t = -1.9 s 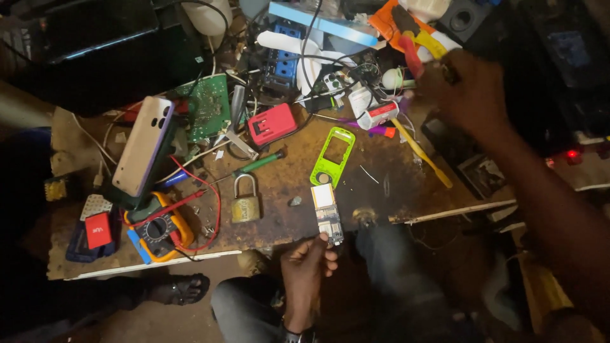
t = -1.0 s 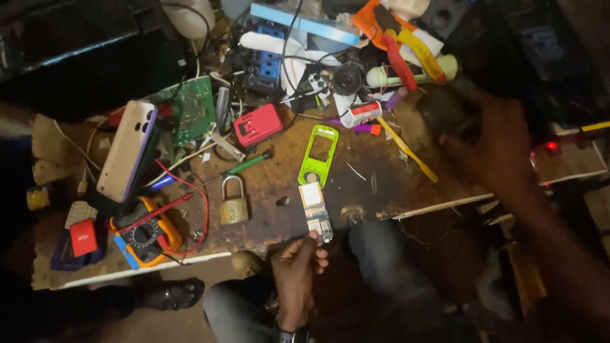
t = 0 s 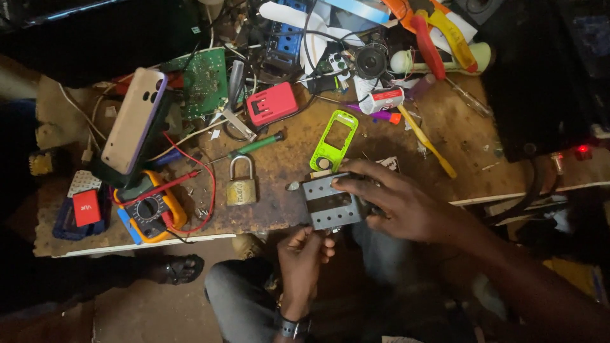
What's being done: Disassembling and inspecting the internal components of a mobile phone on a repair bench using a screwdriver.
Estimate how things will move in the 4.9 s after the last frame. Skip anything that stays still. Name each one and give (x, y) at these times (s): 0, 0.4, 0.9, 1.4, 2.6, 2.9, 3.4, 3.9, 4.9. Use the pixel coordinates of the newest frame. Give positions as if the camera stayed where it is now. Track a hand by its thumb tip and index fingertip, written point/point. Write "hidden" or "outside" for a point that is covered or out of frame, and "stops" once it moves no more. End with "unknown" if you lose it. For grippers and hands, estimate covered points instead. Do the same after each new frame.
grey metal block with slotted bracket: (343, 199) (341, 201) (341, 199) (336, 200) (333, 202) (333, 203) (333, 203) (346, 183) (334, 204)
lime green phone housing: (335, 141) (335, 141) (341, 141) (345, 142) stops
right hand: (370, 213)/(338, 188) (369, 214)/(335, 188) (366, 209)/(333, 187) (362, 209)/(327, 186) (355, 215)/(328, 189) (354, 217)/(328, 185) (351, 223)/(326, 183) (369, 199)/(349, 161) (352, 224)/(328, 188)

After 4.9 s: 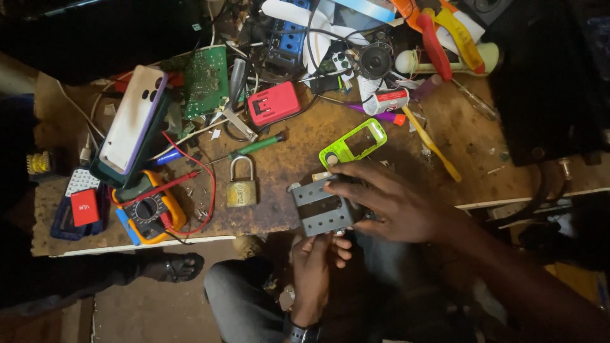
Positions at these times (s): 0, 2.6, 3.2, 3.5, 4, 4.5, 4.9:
phone circuit board with screen: (337, 232) (309, 227) stops
grey metal block with slotted bracket: (335, 205) (317, 197) stops
hot air gun handpiece: hidden outside (331, 270) (313, 279) (304, 259) (309, 264) (310, 265)
left hand: (327, 230)/(339, 235) (343, 270)/(346, 276) (350, 300)/(349, 275) (318, 288)/(325, 271) (298, 274)/(305, 247) (319, 269)/(314, 251) (321, 272)/(315, 251)
right hand: (353, 226)/(330, 189) outside (531, 279)/(513, 270) (580, 193)/(566, 182) (425, 144)/(420, 125) (356, 97)/(354, 105) (404, 127)/(410, 125)

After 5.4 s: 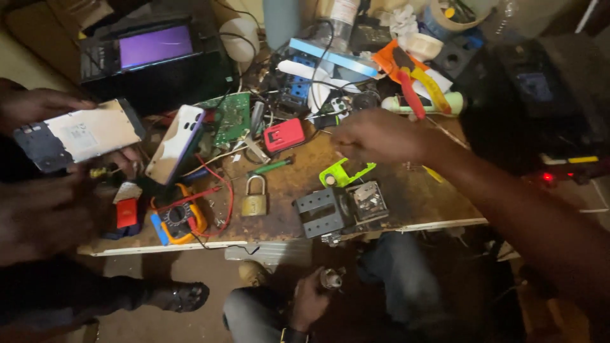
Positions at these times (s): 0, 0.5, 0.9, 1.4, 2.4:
right hand: (345, 147)/(349, 148) (338, 119)/(343, 118) (350, 115)/(353, 114) (349, 104)/(350, 105) (401, 162)/(399, 160)

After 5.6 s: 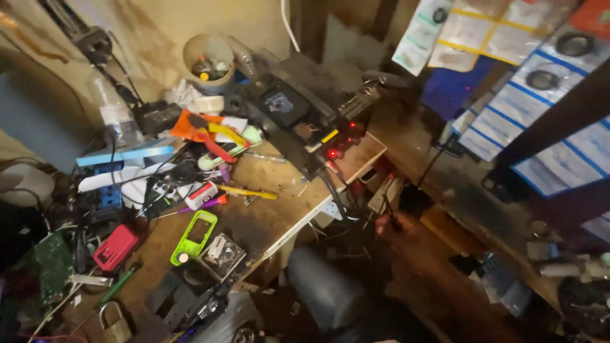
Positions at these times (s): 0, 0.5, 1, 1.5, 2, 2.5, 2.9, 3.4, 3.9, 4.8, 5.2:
hot air gun handpiece: hidden hidden outside (250, 334) (248, 340) (252, 342) hidden hidden hidden hidden hidden
thin dark tweezers: (389, 212) (397, 174) (372, 199) (332, 261) (282, 337) (256, 321) (259, 319) (257, 318) (265, 316) (255, 321) (261, 318)
right hand: (385, 223)/(380, 222) (386, 184)/(387, 184) (368, 212)/(363, 216) (316, 342)/(303, 325) (297, 340)/(294, 340) (274, 317)/(260, 314) (271, 312)/(263, 311) (264, 318)/(260, 312) (271, 315)/(268, 309) (262, 319)/(258, 313) (268, 316)/(265, 309)

